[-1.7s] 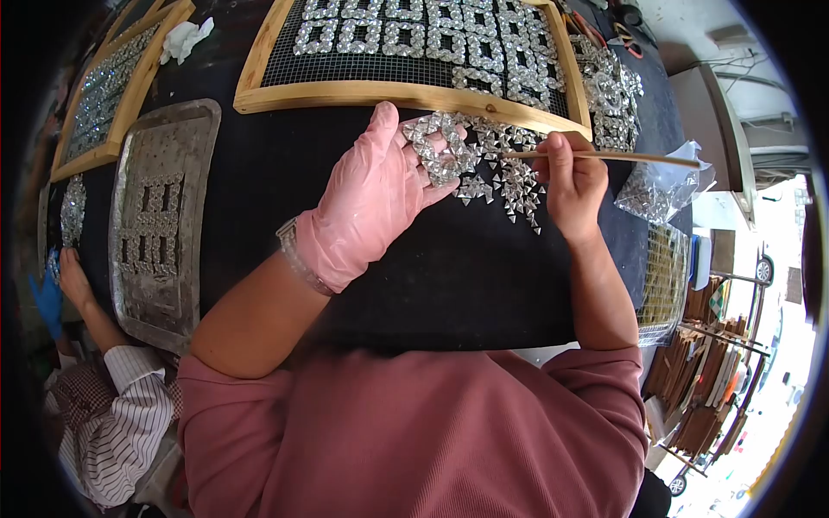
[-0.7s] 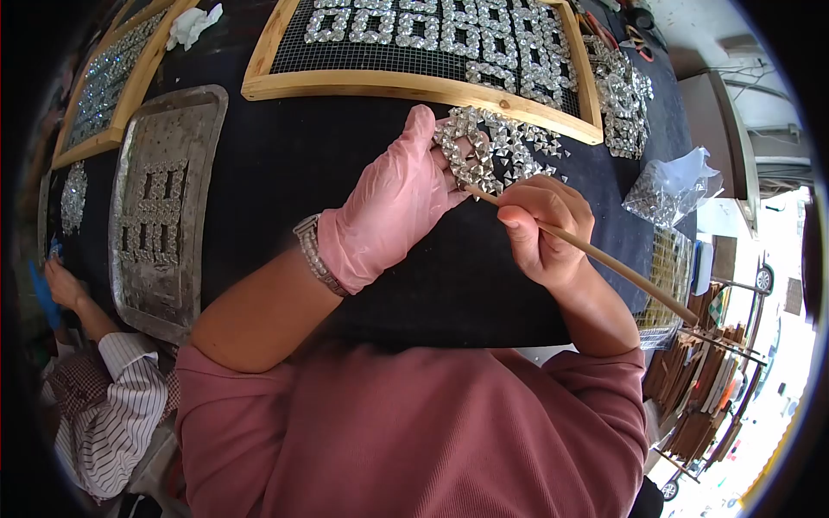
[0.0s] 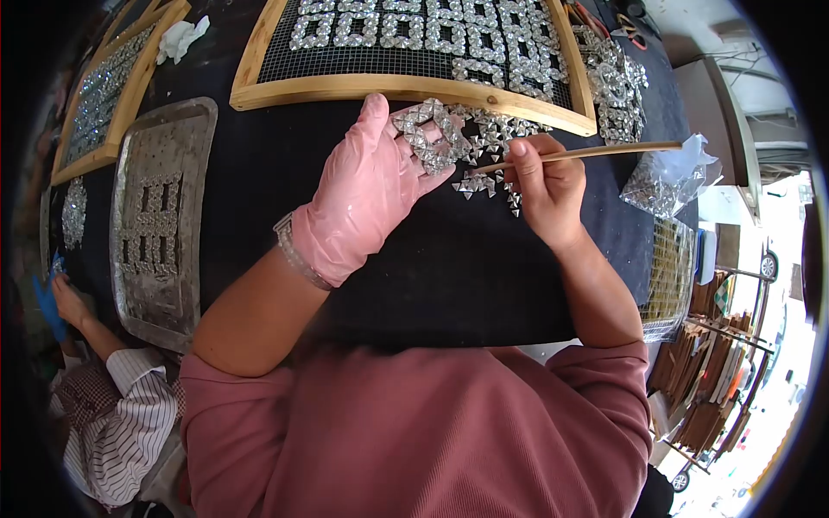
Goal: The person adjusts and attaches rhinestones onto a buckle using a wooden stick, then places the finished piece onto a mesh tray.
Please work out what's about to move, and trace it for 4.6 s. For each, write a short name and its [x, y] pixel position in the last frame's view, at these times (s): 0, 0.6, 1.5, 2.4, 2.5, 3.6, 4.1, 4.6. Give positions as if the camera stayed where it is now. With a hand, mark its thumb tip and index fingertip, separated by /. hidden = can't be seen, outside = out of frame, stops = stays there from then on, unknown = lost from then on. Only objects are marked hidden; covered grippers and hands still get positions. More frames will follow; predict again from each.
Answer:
long wooden stick: [578, 153] [582, 150] [581, 184] [507, 291] [503, 293] [543, 274] stops
right hand: [512, 142]/[507, 162] [537, 134]/[521, 157] [541, 163]/[524, 164] [440, 241]/[486, 211] [442, 246]/[485, 213] [453, 239]/[496, 206] [461, 240]/[504, 204] [457, 236]/[496, 203]

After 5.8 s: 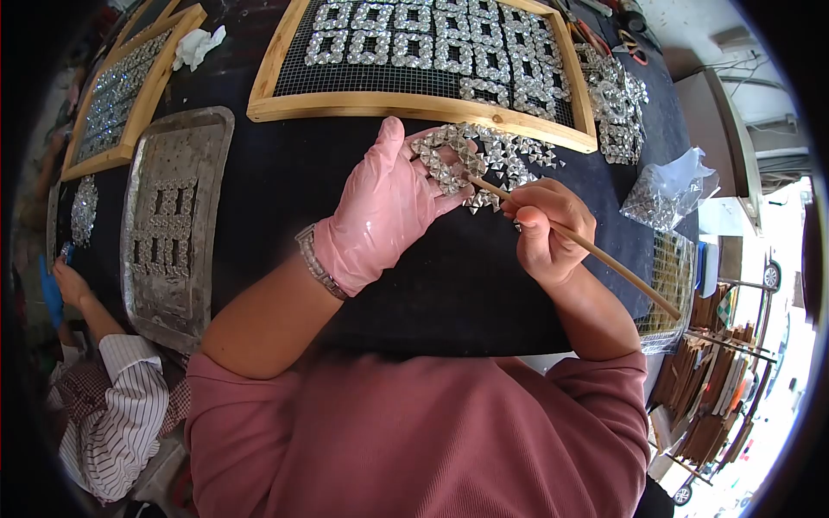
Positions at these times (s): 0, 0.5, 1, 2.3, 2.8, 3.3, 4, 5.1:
long wooden stick: [578, 240] [548, 274] [572, 240] [577, 213] [575, 229] [583, 228] [603, 185] [558, 234]
left hand: [393, 121]/[460, 132] [393, 121]/[461, 132] [396, 122]/[464, 134] [409, 121]/[461, 138] [406, 125]/[461, 139] [401, 122]/[462, 137] stops
right hand: [493, 218]/[519, 199] [468, 242]/[500, 215] [492, 214]/[512, 199] [491, 192]/[508, 190] [486, 206]/[511, 194] [511, 196]/[527, 192] [549, 164]/[540, 176] [491, 226]/[526, 204]

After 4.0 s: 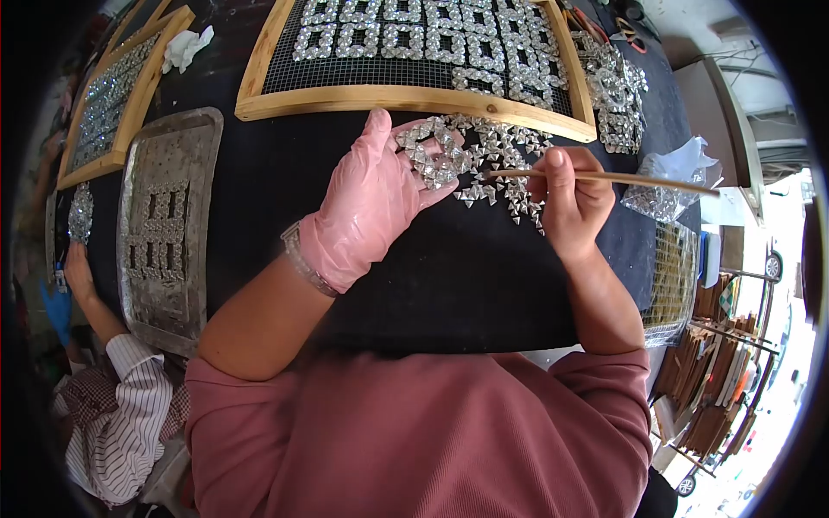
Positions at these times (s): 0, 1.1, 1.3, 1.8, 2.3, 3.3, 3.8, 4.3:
square rhinestone buckle: [434, 152] [439, 155] [434, 151] [433, 151] [419, 134] [442, 158] [444, 160] [412, 130]
long wooden stick: [602, 176] [556, 228] [600, 173] [587, 175] [602, 152] [584, 240] [596, 212] [569, 156]
left hand: [381, 111]/[442, 125] [385, 116]/[449, 129] [379, 111]/[443, 125] [377, 111]/[441, 123] [355, 99]/[422, 106] [387, 117]/[448, 129] [391, 118]/[452, 130] [348, 95]/[413, 102]
right hand: [546, 154]/[536, 167] [485, 221]/[521, 197] [527, 160]/[529, 169] [511, 160]/[518, 171] [534, 147]/[544, 173] [477, 217]/[516, 201] [509, 189]/[523, 188] [504, 141]/[502, 156]

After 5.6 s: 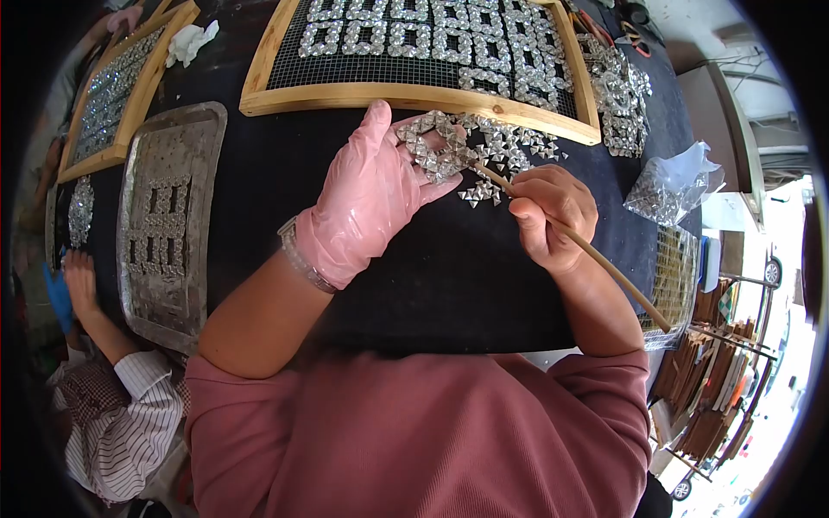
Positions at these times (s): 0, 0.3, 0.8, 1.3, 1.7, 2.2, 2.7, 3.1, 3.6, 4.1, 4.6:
long wooden stick: [576, 238] [588, 199] [585, 155] [591, 158] [597, 167] [584, 140] [599, 167] [575, 233] [594, 170] [580, 156] [582, 186]
right hand: [489, 209]/[522, 187] [547, 172]/[544, 169] [526, 133]/[524, 149] [566, 133]/[549, 152] [550, 142]/[541, 159] [550, 115]/[537, 131] [549, 141]/[541, 152] [478, 202]/[517, 187] [550, 149]/[543, 155] [531, 129]/[522, 135] [533, 157]/[524, 165]

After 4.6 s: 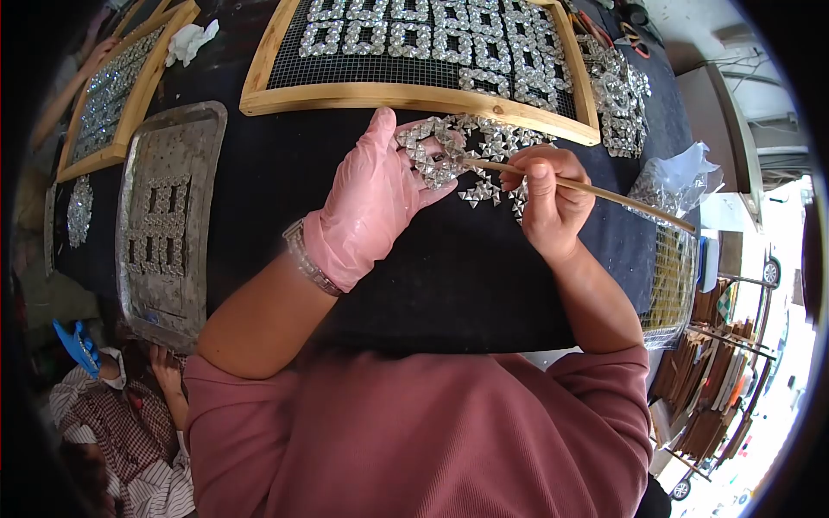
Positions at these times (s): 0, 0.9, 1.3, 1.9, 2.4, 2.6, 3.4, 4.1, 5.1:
long wooden stick: [582, 186] [590, 188] [578, 208] [574, 222] [585, 145] [598, 148] [579, 149] [580, 159] [575, 222]
right hand: [533, 157]/[524, 165] [521, 161]/[521, 167] [489, 181]/[511, 176] [487, 195]/[513, 184] [527, 119]/[525, 130] [537, 121]/[531, 133] [520, 124]/[517, 135] [524, 133]/[520, 145] [507, 186]/[516, 178]

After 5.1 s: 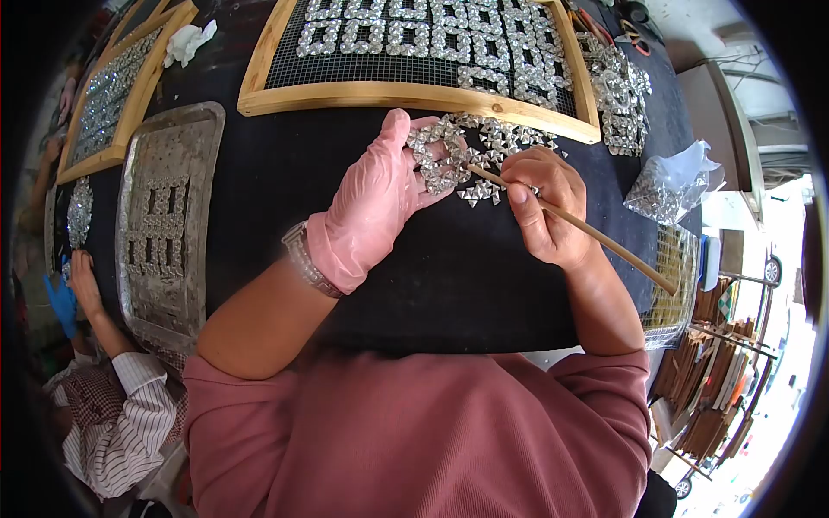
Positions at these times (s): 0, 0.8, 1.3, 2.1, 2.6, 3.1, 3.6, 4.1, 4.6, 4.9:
square rhinestone buckle: [439, 155] [441, 160] [443, 161] [445, 161] [446, 164] stops
long wooden stick: [575, 221] [595, 145] [590, 142] [587, 132] [595, 160] [589, 154] [604, 166] [589, 136] [583, 218] [578, 216]
left hand: [398, 111]/[447, 126] [401, 115]/[449, 130] [404, 115]/[452, 131] stops
right hand: [506, 185]/[514, 177] [548, 118]/[538, 132] [544, 118]/[534, 132] [545, 111]/[534, 128] [561, 140]/[543, 156] [555, 137]/[537, 155] [564, 149]/[545, 160] [543, 114]/[530, 126] [509, 187]/[520, 180] [502, 188]/[514, 181]

